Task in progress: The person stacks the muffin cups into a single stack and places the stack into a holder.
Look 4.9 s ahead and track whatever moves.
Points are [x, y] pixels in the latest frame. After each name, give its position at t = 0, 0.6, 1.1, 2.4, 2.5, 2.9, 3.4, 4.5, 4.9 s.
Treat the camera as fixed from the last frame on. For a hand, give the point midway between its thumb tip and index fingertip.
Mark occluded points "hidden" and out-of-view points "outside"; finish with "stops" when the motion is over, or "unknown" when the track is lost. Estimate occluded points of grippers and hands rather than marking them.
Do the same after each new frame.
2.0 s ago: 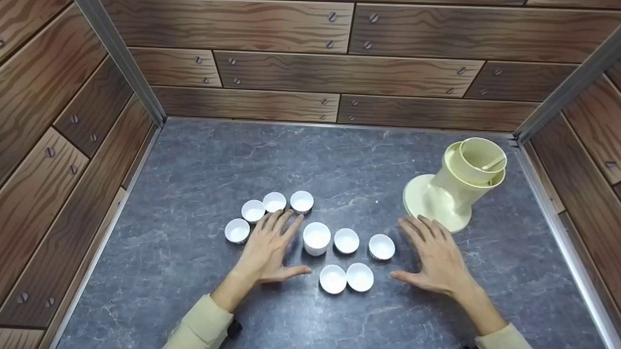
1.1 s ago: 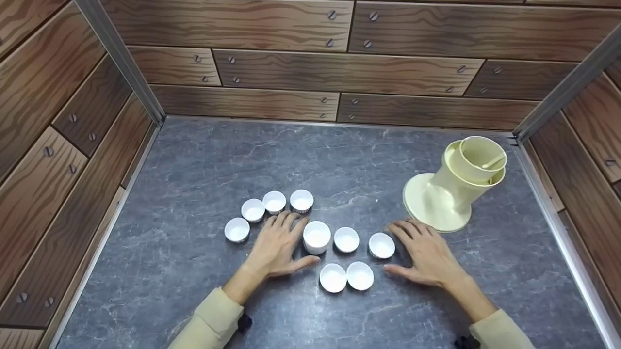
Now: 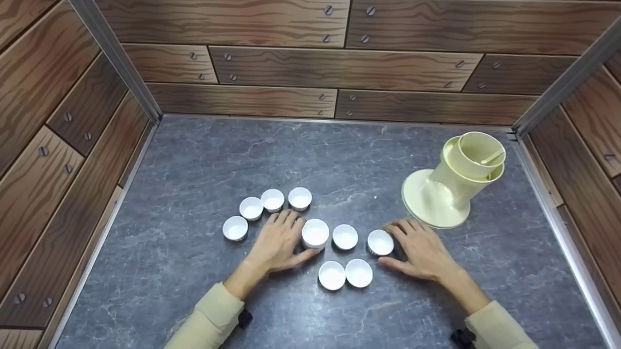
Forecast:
white paper muffin cup: [380, 243] [380, 243] [381, 243] [369, 233] [367, 232] [358, 228] [344, 224] [323, 224] [321, 226]
right hand: [388, 246] [386, 246] [386, 246] [376, 237] [374, 236] [366, 232] [352, 228] [332, 227] [330, 228]

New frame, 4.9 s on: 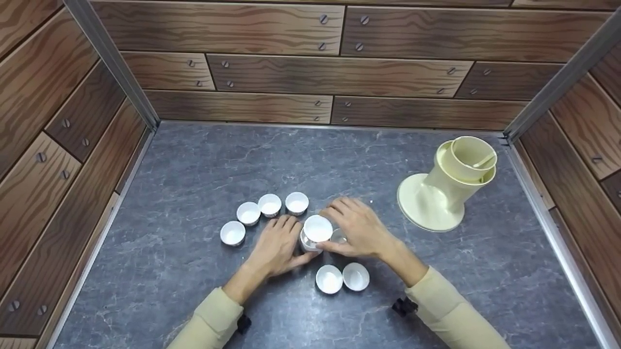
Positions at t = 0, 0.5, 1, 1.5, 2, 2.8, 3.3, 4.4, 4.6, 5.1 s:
right hand: [327, 232] [325, 235] [323, 237] [323, 239] [326, 238] [336, 238] [343, 240] [347, 243] stops

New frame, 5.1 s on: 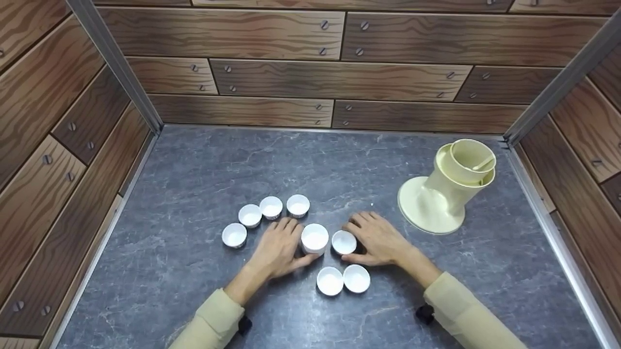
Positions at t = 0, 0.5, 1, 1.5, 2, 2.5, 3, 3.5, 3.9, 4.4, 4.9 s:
white paper muffin cup: [343, 243] [344, 243] [344, 242] [344, 238] [344, 235] [343, 233] [342, 230] [339, 228] [334, 228] [329, 229] [326, 230]
right hand: [350, 245] [351, 245] [351, 244] [351, 240] [351, 238] [350, 235] [347, 234] [345, 231] [341, 232] [336, 231] [333, 234]

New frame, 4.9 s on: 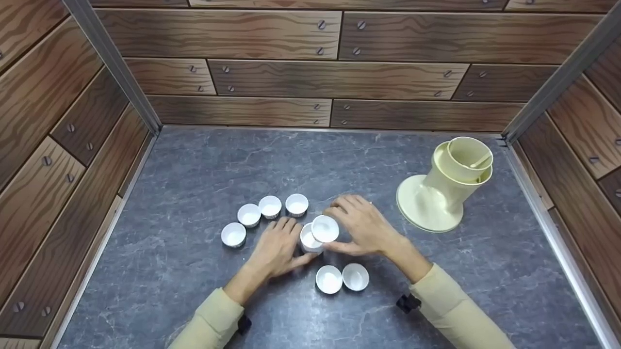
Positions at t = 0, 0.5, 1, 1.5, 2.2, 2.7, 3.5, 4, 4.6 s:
white paper muffin cup: [325, 229] [321, 231] [317, 231] [315, 232] stops
right hand: [332, 232] [328, 234] [325, 233] [323, 235] [321, 238] [321, 238] [321, 239] [327, 236] [339, 246]

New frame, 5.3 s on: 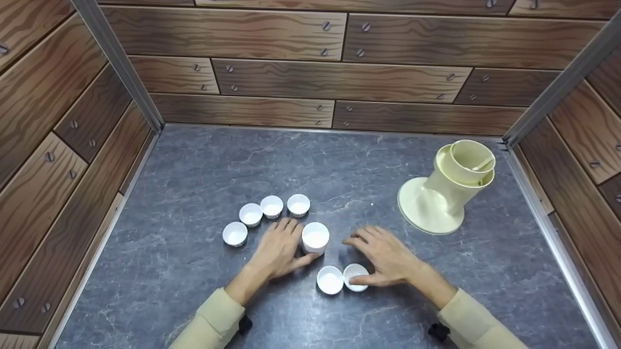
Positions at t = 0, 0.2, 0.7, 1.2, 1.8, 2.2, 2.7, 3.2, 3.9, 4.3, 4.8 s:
white paper muffin cup: [356, 277] [356, 277] [356, 277] [356, 278] [356, 277] [356, 274] [353, 265] [352, 255] [348, 246] [345, 242] [342, 237]
right hand: [353, 263] [356, 267] [361, 276] [362, 278] [362, 279] [362, 277] [361, 268] [359, 259] [355, 251] [353, 247] [349, 242]

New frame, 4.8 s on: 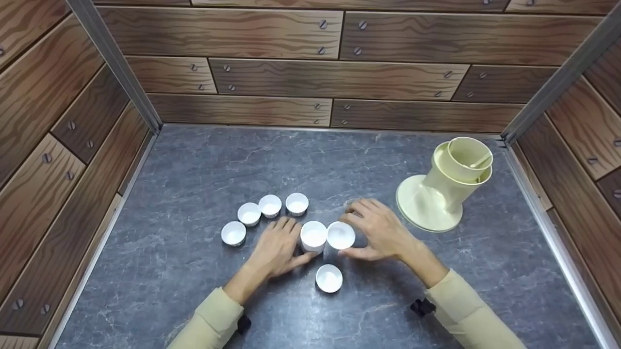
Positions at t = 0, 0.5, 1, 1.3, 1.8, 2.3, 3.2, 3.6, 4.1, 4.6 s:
white paper muffin cup: [341, 236] [337, 231] [329, 230] [325, 229] [322, 230] [319, 230] [315, 234] stops
right hand: [347, 240] [343, 235] [337, 233] [333, 233] [330, 233] [327, 233] [323, 237] stops

